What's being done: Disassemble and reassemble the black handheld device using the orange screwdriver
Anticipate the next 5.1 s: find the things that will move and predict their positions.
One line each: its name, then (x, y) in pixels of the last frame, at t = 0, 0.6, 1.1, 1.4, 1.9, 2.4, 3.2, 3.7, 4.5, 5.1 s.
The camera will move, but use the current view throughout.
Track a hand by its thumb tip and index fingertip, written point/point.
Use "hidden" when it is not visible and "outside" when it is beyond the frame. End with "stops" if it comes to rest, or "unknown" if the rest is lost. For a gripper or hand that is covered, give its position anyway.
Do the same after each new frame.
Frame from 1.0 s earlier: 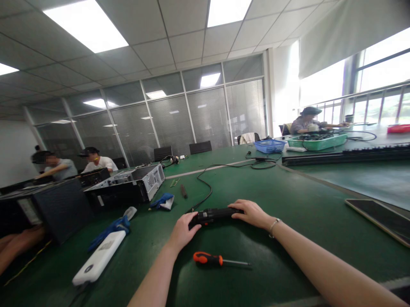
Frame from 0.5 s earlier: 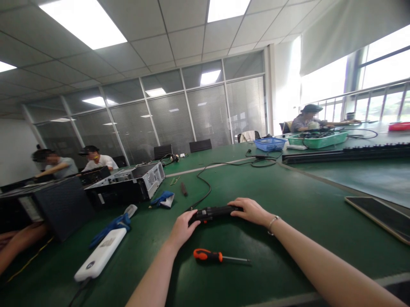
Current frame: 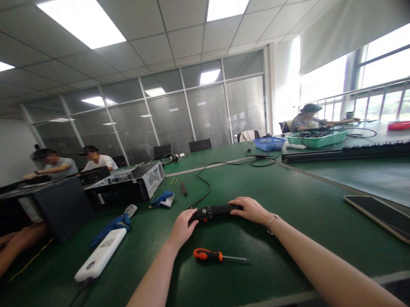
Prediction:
black corded electric screwdriver body: (218, 212) (264, 189) (303, 187) (302, 185) (301, 186) (304, 188) stops
black plastic casing half: (215, 210) (262, 186) (299, 182) (298, 182) (296, 181) (289, 177) (282, 188) (281, 188) (234, 202) (217, 218)
left hand: (196, 220)/(198, 210) (196, 223)/(200, 215) (197, 223)/(200, 217) (197, 223)/(200, 217) (197, 223)/(200, 218) (197, 224)/(200, 219) (197, 224)/(200, 219) (197, 224)/(200, 219) (197, 223)/(200, 214) (201, 227)/(201, 215)
right hand: (231, 212)/(228, 205) (268, 190)/(271, 188) (306, 187)/(316, 192) (305, 188)/(311, 188) (305, 185)/(308, 185) (296, 183)/(302, 180) (290, 193)/(292, 189) (287, 194)/(286, 190) (246, 209)/(241, 199) (234, 221)/(227, 211)

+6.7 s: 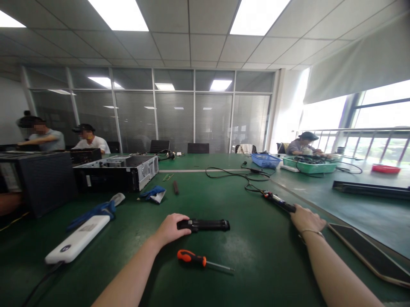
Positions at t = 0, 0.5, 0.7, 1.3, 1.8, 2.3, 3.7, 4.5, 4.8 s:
black corded electric screwdriver body: (290, 208) (264, 204) (248, 203) (220, 208) (211, 213) (212, 215) (209, 216) stops
black plastic casing half: (205, 225) (207, 227) (207, 227) (207, 227) (205, 227) (207, 230) (203, 211) stops
left hand: (190, 232)/(191, 221) (191, 234)/(192, 222) (191, 234)/(192, 222) (191, 234)/(192, 222) (193, 237)/(193, 222) (193, 239)/(194, 224) (188, 219)/(188, 206) (184, 219)/(188, 207) (184, 218)/(187, 206)
right hand: (292, 211)/(292, 207) (268, 207)/(269, 203) (252, 207)/(253, 201) (226, 215)/(223, 205) (220, 218)/(214, 210) (221, 219)/(215, 211) (215, 218)/(212, 206) (214, 217)/(210, 209) (214, 215)/(210, 207)

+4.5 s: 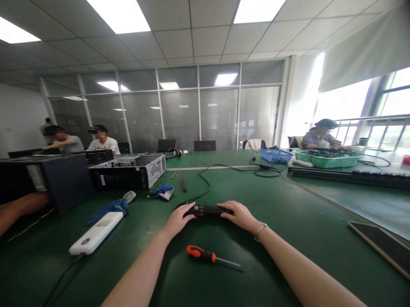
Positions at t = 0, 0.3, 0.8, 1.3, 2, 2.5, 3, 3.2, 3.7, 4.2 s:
black plastic casing half: (211, 210) (210, 209) (211, 210) (211, 211) (212, 212) (212, 212) (210, 213) (210, 213) (205, 216) (207, 215)
orange-handled screwdriver: (209, 256) (209, 256) (209, 256) (209, 256) (209, 256) (209, 259) (224, 201) (218, 203) (207, 207) (200, 213)
left hand: (192, 216)/(196, 203) (192, 214)/(194, 203) (193, 216)/(195, 205) (193, 217)/(195, 206) (196, 220)/(200, 207) (196, 222)/(200, 208) (196, 223)/(200, 209) stops
right hand: (222, 214)/(218, 206) (222, 212)/(218, 204) (222, 214)/(217, 206) (222, 215)/(218, 207) (227, 218)/(223, 209) (204, 266)/(205, 251) (220, 206)/(227, 188) (216, 208)/(222, 189) (204, 208)/(201, 194) (202, 217)/(197, 203)

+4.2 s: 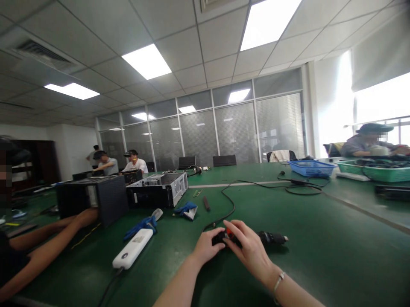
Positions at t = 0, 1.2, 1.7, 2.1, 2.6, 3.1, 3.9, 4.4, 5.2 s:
orange-handled screwdriver: (229, 233) (232, 229) (233, 227) (234, 226) (233, 226) (234, 226) (234, 227) (240, 221) (232, 223)
right hand: (231, 238)/(225, 222) (235, 233)/(227, 219) (237, 234)/(229, 216) (237, 233)/(231, 215) (236, 233)/(230, 216) (238, 232)/(231, 214) (238, 233)/(232, 215) (242, 228)/(242, 210) (239, 227)/(233, 208)

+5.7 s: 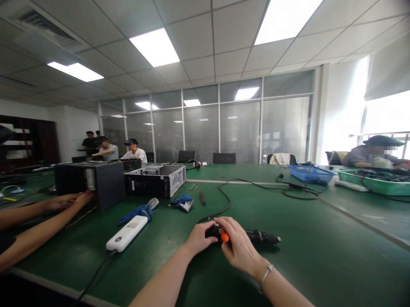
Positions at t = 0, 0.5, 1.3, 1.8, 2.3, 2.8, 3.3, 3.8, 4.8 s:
orange-handled screwdriver: (224, 235) (232, 218) (230, 218) stops
right hand: (227, 242)/(214, 222) (231, 222)/(232, 206) (233, 221)/(228, 206) (232, 222)/(229, 205) (230, 223)/(227, 206) (231, 223)/(228, 207) (230, 223)/(225, 208) (231, 225)/(225, 207) (232, 226)/(228, 209)

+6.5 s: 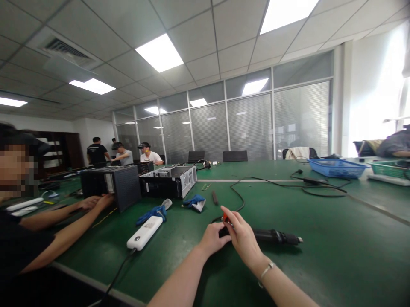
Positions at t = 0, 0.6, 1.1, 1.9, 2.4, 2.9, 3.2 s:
orange-handled screwdriver: (224, 219) (223, 219) (238, 211) (232, 212) (228, 217) (226, 218) (230, 215)
left hand: (229, 236)/(231, 234) (227, 234)/(229, 234) (232, 237)/(234, 226) (232, 236)/(233, 228) (231, 235)/(232, 232) stops
right hand: (229, 223)/(221, 207) (227, 224)/(219, 207) (238, 214)/(237, 197) (235, 219)/(231, 205) (230, 222)/(224, 205) (231, 222)/(222, 207) (231, 221)/(228, 204)

